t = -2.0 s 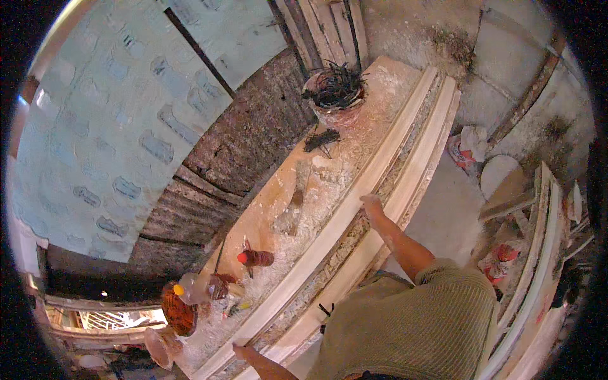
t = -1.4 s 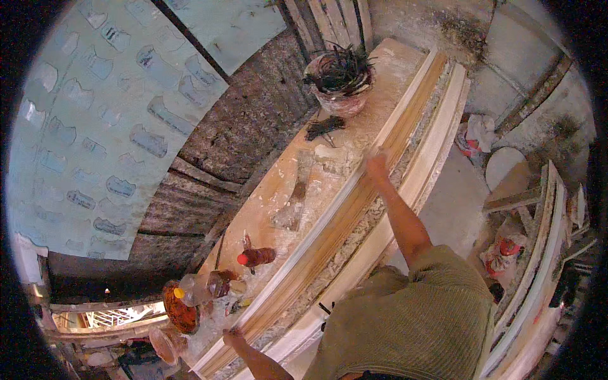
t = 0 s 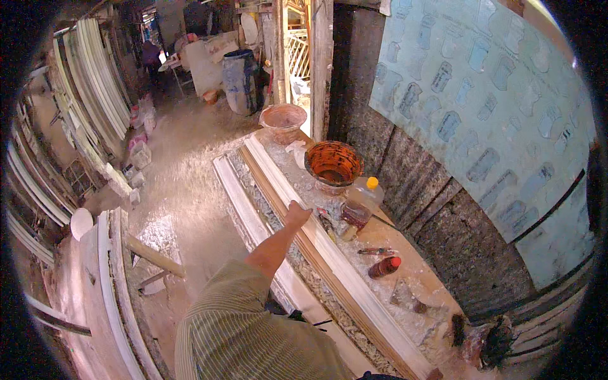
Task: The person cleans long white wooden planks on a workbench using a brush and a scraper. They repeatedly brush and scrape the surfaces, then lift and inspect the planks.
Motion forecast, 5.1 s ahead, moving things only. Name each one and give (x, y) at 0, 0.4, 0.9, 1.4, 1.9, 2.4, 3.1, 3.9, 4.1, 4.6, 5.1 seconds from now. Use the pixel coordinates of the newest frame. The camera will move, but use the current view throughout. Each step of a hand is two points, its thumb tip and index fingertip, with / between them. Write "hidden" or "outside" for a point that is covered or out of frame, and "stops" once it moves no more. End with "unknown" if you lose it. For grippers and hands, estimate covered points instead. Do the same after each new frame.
long white molded plank: (344, 271) (346, 268) (351, 290) (358, 306) stops
long white molded plank: (304, 302) (304, 302) (304, 302) (304, 302) (280, 271) (295, 290) (282, 269) (287, 281) (307, 311) stops
left hand: (311, 211)/(295, 204) (314, 217)/(300, 203) (258, 217)/(255, 209) (228, 162)/(224, 158) (220, 148)/(223, 149) (211, 147)/(210, 143) (213, 148)/(214, 152) (217, 170)/(218, 177) (227, 183)/(232, 188) (235, 196)/(235, 204) (239, 194)/(237, 202)
right hand: (447, 346)/(447, 351) (441, 351)/(441, 357) (414, 350)/(413, 356) (367, 290)/(366, 295) (354, 282)/(352, 288) (341, 295)/(340, 300) (284, 288)/(301, 274) (283, 287)/(298, 274) (283, 292)/(299, 278) (343, 345)/(348, 354) (358, 366)/(357, 364)

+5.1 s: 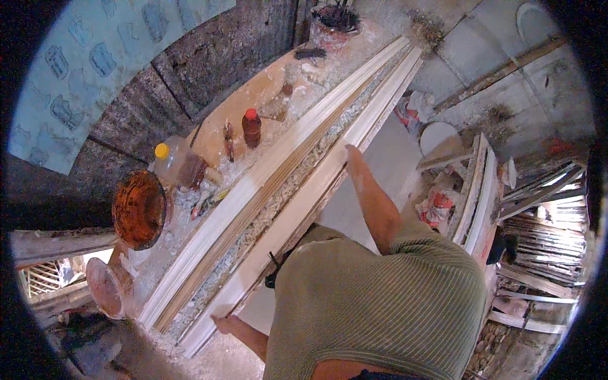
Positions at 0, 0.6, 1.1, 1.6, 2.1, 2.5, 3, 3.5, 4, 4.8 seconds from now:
long white molded plank: (299, 207) (313, 181) (322, 164) (321, 161) (330, 160) (327, 165) (308, 181) (285, 222) stops
metal scraper with black and yellow handle: (211, 201) (211, 201) (211, 201) (211, 201) (211, 201) (211, 201) (208, 200) (205, 199) (203, 198) (179, 250)
left hand: (205, 316)/(213, 316) (236, 276)/(230, 284) (228, 265)/(228, 272) (223, 275)/(222, 281) (228, 276)/(232, 281) (230, 279)/(231, 287) (234, 268)/(223, 282) (259, 244)/(244, 260) (246, 276)/(237, 277) (169, 277)/(160, 271)
right hand: (343, 143)/(339, 145) (332, 152)/(335, 161) (369, 103)/(370, 103) (377, 87)/(379, 91) (389, 90)/(392, 95) (381, 91)/(386, 92) (367, 86)/(369, 81) (289, 133)/(283, 131) (211, 194)/(204, 186) (192, 242)/(181, 239)

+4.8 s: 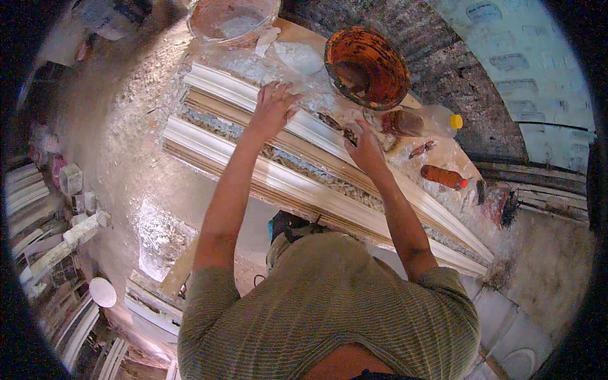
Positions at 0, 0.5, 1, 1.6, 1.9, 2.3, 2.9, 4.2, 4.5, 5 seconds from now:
metal scraper with black and yellow handle: (340, 128) (332, 132) (356, 154) (427, 123) (427, 129) (418, 154) (292, 103) (440, 211) (475, 241) (473, 244)
left hand: (292, 112)/(298, 99) (297, 108)/(300, 102) (274, 90)/(276, 82) (279, 151)/(277, 148) (324, 140)/(323, 127) (332, 166)/(319, 138) (324, 168)/(319, 143) (317, 169)/(321, 150) (368, 219)/(372, 209) (421, 266)/(426, 262)
right hand: (348, 142)/(348, 128) (342, 148)/(341, 135) (357, 165)/(362, 153) (427, 122)/(426, 120) (421, 130)/(418, 131) (409, 161)/(411, 157) (298, 115)/(299, 105) (436, 219)/(436, 217) (468, 243)/(467, 241) (471, 249)/(473, 245)

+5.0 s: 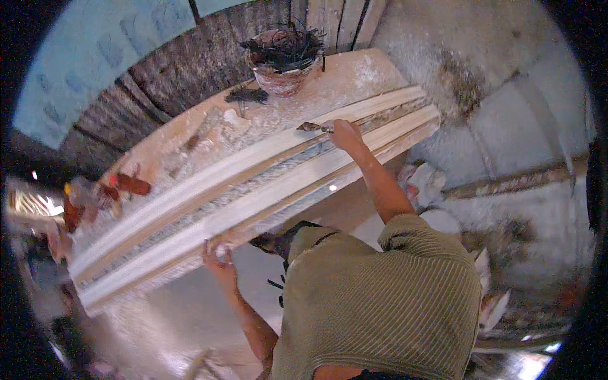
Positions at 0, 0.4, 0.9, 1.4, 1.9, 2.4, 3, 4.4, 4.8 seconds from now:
long white molded plank: (214, 174) (214, 174) (214, 174) (214, 174) (375, 98) (369, 99) (409, 98) (277, 140) (275, 139)
metal scraper with black and yellow handle: (316, 128) (359, 106) (423, 92) (438, 101) (433, 111) (428, 108) (415, 104) (362, 100) (361, 101)
left hand: (229, 251)/(220, 243) (295, 269)/(288, 265) (340, 137)/(336, 129) (387, 105)/(388, 97) (416, 95)/(409, 87) (410, 99)/(404, 93) (413, 91)/(409, 88) (327, 124)/(322, 121) (325, 119)/(317, 118)
right hand: (334, 133)/(331, 126) (370, 108)/(369, 102) (425, 98)/(426, 96) (434, 110)/(438, 106) (435, 120)/(439, 116) (430, 119)/(432, 113) (416, 116)/(418, 112) (374, 109)/(372, 100) (372, 109)/(370, 101)

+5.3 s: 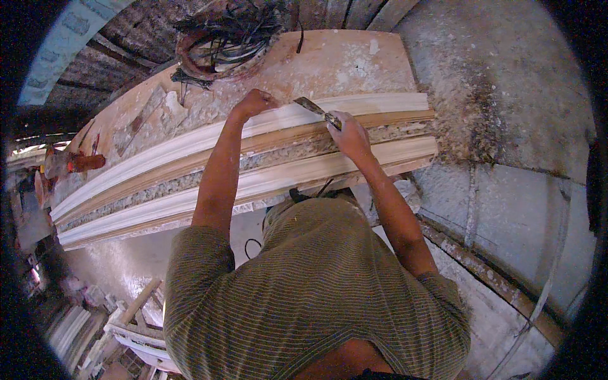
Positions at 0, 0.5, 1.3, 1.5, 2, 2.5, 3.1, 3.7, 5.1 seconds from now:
long white molded plank: (190, 147) (181, 149) (167, 146) stops
metal scraper with black and yellow handle: (318, 111) (289, 109) (416, 157) (431, 157) (430, 187) (428, 148) (432, 170) (428, 159) (439, 148)
left hand: (275, 108)/(274, 105) (268, 104)/(266, 98) (385, 120)/(393, 109) (416, 133)/(422, 125) (410, 132)/(410, 122) (417, 122)/(417, 116) (421, 131)/(424, 112) (413, 131)/(416, 121) (400, 111)/(403, 101)
right hand: (330, 125)/(335, 112) (303, 123)/(304, 121) (412, 174)/(424, 165) (423, 173)/(433, 167) (429, 184)/(434, 179) (417, 168)/(424, 157) (422, 184)/(431, 179) (418, 176)/(426, 167) (437, 162)/(443, 155)

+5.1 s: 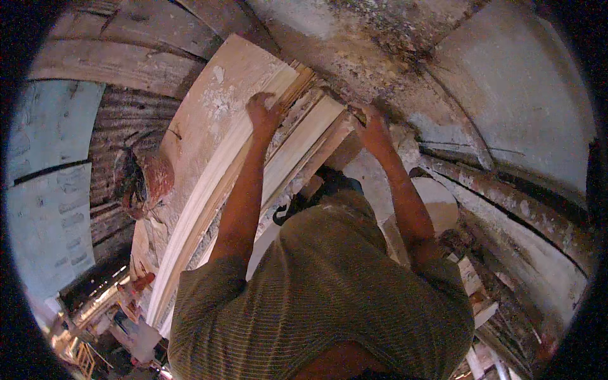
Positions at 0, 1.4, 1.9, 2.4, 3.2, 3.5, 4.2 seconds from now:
metal scraper with black and yellow handle: (344, 103) (241, 152) (257, 129) (189, 235) (163, 288) (159, 301) (153, 319)
left hand: (279, 105)/(272, 95) (251, 261)/(248, 261) (318, 271)/(320, 271) (307, 279)/(307, 279) (285, 308)/(287, 306) (277, 319)/(279, 317) (233, 332)/(231, 331)
right hand: (353, 120)/(356, 105) (249, 148)/(244, 143) (266, 124)/(259, 120) (194, 231)/(188, 227) (165, 287)/(161, 283) (161, 300)/(156, 297) (155, 318)/(151, 316)

